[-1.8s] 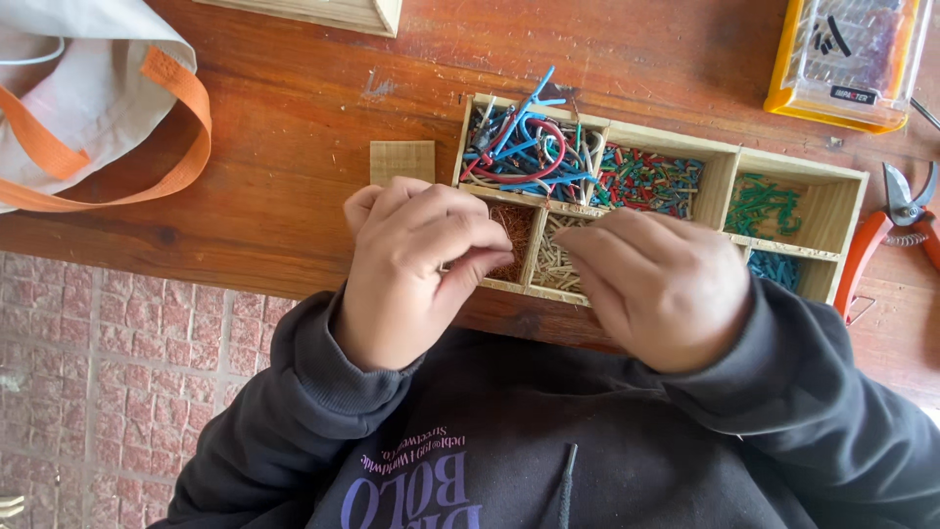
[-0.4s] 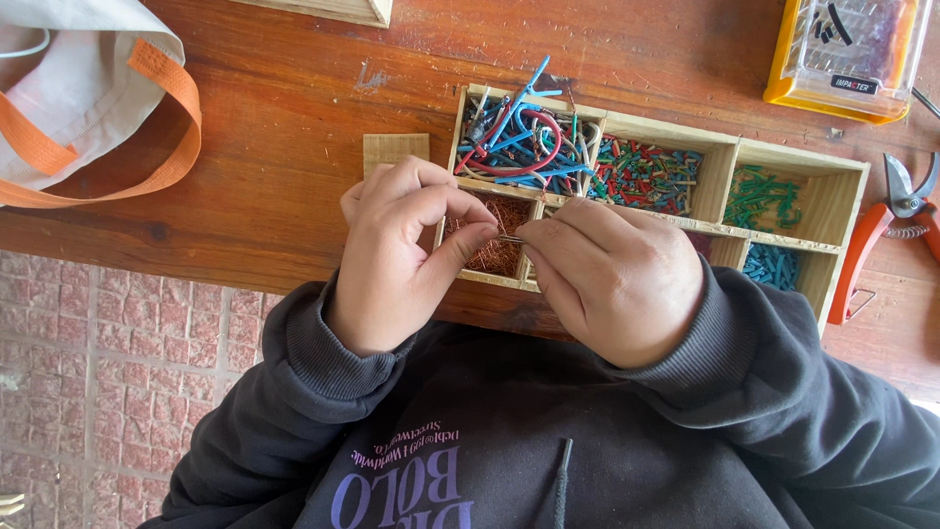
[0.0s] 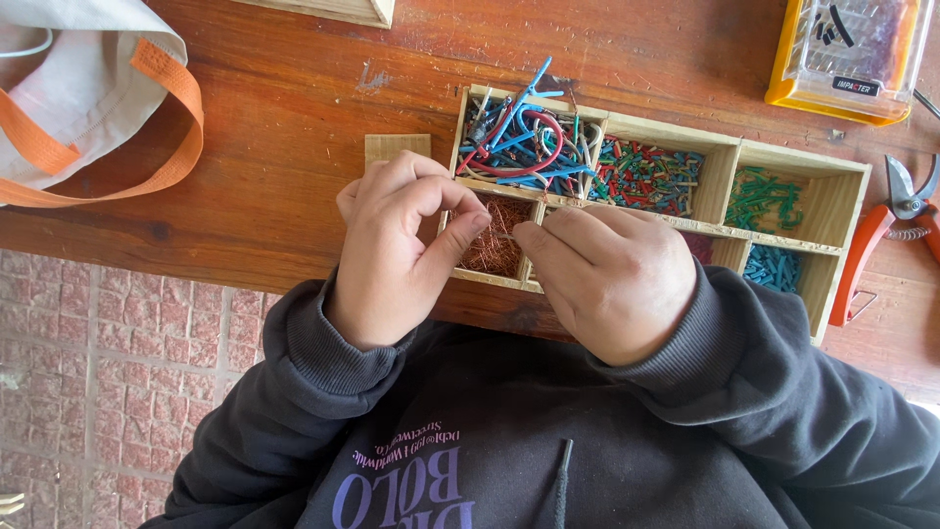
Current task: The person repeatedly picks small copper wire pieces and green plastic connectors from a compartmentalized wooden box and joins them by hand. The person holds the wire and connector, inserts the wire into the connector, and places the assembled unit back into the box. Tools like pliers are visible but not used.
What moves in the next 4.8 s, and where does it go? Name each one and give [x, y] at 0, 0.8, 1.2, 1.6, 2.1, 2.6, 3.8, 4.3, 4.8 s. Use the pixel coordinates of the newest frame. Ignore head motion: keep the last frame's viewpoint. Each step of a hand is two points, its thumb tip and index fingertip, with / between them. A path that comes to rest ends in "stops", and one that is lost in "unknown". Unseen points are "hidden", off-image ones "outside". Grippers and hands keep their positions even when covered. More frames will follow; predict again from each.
metal tweezers: [510, 237] [518, 232] [537, 278] [700, 292] outside [761, 199] [632, 222] [573, 244] [552, 264]
short green insulated wire piece: [488, 217] [483, 223] [500, 270] [601, 282] [760, 191] hidden hidden hidden hidden
left hand: [488, 210]/[479, 221] [474, 215]/[479, 224] [489, 260]/[501, 255] [586, 278]/[605, 275] [757, 176]/[766, 182] [610, 57]/[620, 54] [587, 197]/[589, 217] [518, 239]/[506, 249] [512, 257]/[507, 262]
right hand: [543, 242]/[522, 234] [539, 239]/[534, 229] [567, 283]/[551, 257] [702, 288]/[697, 267] outside/[932, 228] [796, 192]/[778, 188] [640, 214]/[633, 220] [594, 239]/[575, 224] [595, 254]/[571, 248]

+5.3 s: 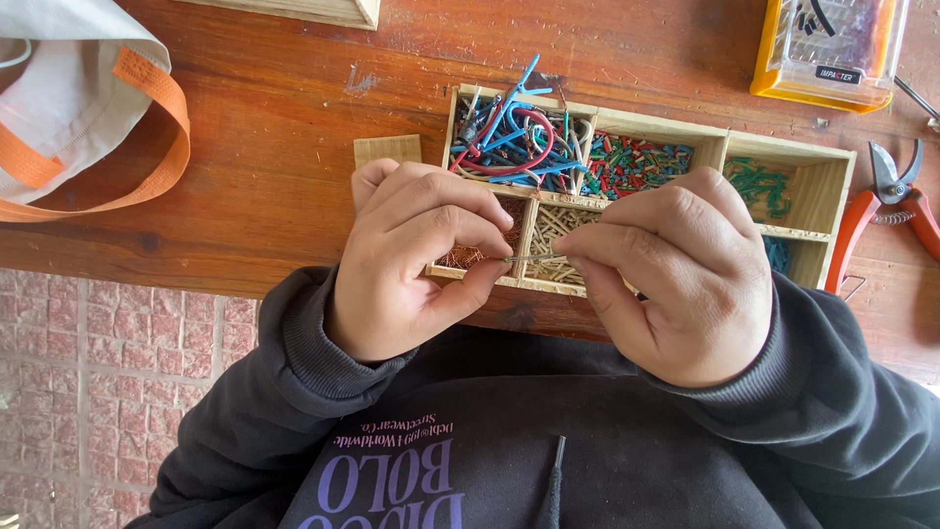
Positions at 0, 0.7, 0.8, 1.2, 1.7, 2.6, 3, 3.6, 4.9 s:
metal tweezers: [549, 257] [529, 243] [529, 244] [531, 261] [515, 263] [531, 265] [527, 258] [523, 247] hidden
short green insulated wire piece: [508, 260] [508, 239] [507, 240] [511, 264] [513, 264] [517, 264] [514, 258] [515, 247] hidden
left hand: [510, 249]/[501, 257] [495, 216]/[500, 240] [490, 217]/[497, 238] [512, 266]/[507, 261] [511, 258]/[506, 264] [516, 244]/[510, 260] [511, 242]/[509, 253] [507, 225]/[509, 239] [506, 185]/[496, 224]
right hand: [582, 241]/[561, 240] [570, 252]/[547, 240] [592, 250]/[551, 240] [583, 267]/[550, 258] [570, 285]/[538, 262] [599, 270]/[552, 260] [594, 267]/[545, 253] [581, 261]/[537, 244] [555, 244]/[527, 243]

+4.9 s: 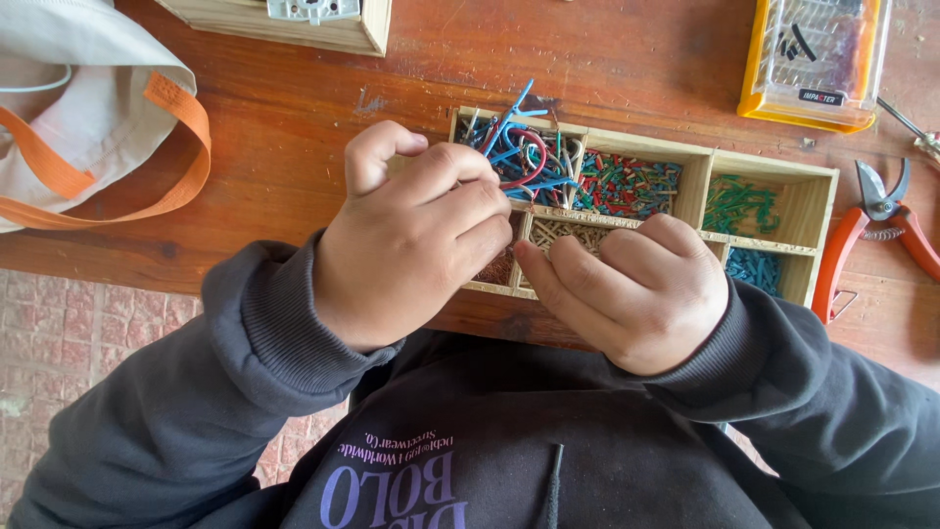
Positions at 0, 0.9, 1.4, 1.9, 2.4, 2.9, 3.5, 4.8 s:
metal tweezers: hidden hidden [526, 256] [525, 247] [524, 238] [530, 243] hidden [493, 237]
short green insulated wire piece: hidden hidden [522, 255] [518, 244] [514, 234] hidden hidden [485, 225]
left hand: [501, 196]/[492, 233] [518, 217]/[504, 230] [524, 233]/[505, 242] [524, 216]/[513, 228] [517, 218]/[508, 218] [505, 222]/[505, 235] [498, 202]/[489, 235] [482, 223]/[479, 228]
right hand: [547, 253]/[521, 251] [574, 257]/[546, 240] [570, 271]/[537, 253] [549, 261]/[527, 245] [567, 251]/[544, 237] [549, 249]/[533, 239] [570, 240]/[550, 241] [507, 240]/[496, 231]

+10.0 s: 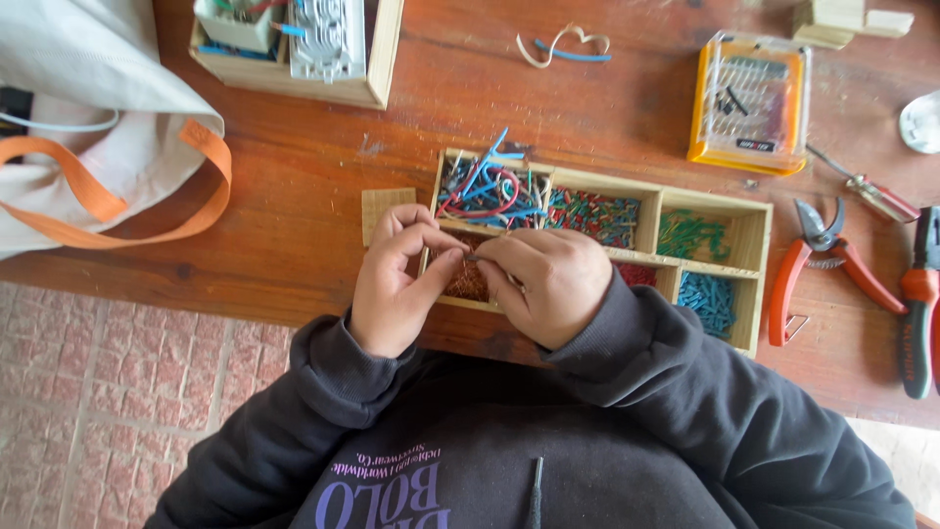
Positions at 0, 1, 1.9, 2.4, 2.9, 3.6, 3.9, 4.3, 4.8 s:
right hand: [482, 267]/[482, 257] [496, 271]/[489, 260] [498, 271]/[483, 264] [497, 271]/[486, 265] [498, 269]/[487, 264] stops

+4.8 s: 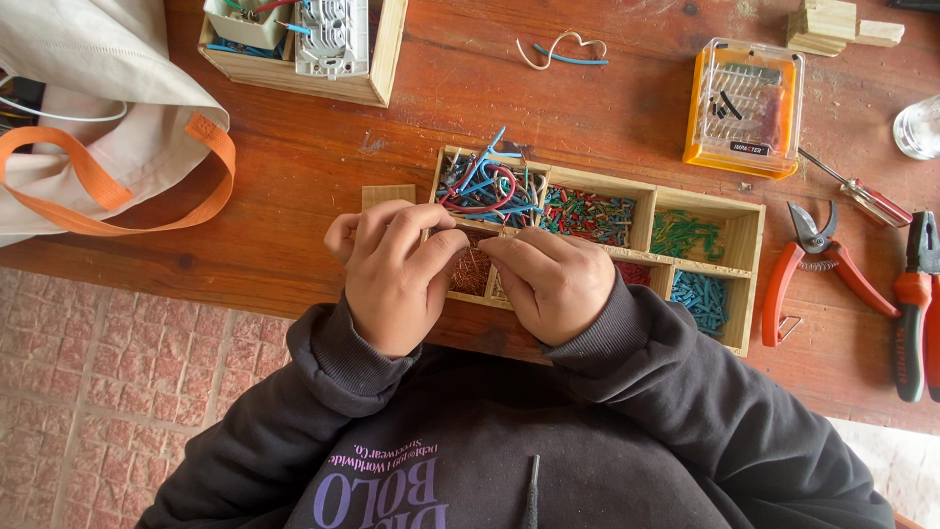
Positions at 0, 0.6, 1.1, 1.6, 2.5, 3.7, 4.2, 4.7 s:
metal tweezers: hidden hidden hidden hidden hidden [492, 253] [484, 258] [468, 259]
short green insulated wire piece: hidden hidden hidden hidden hidden [465, 247] [446, 239] [457, 251]
left hand: [458, 239]/[460, 246] [459, 242]/[461, 248] [460, 244]/[464, 253] [461, 246]/[462, 259] [469, 251]/[465, 264] [461, 238]/[468, 244] [442, 231]/[451, 235] [451, 241]/[456, 245]
right hand: [498, 257]/[489, 251] [498, 258]/[489, 254] [496, 258]/[487, 256] [494, 272]/[482, 265] [501, 277]/[486, 270] [506, 264]/[500, 252] [482, 263]/[478, 252] [477, 267]/[473, 259]

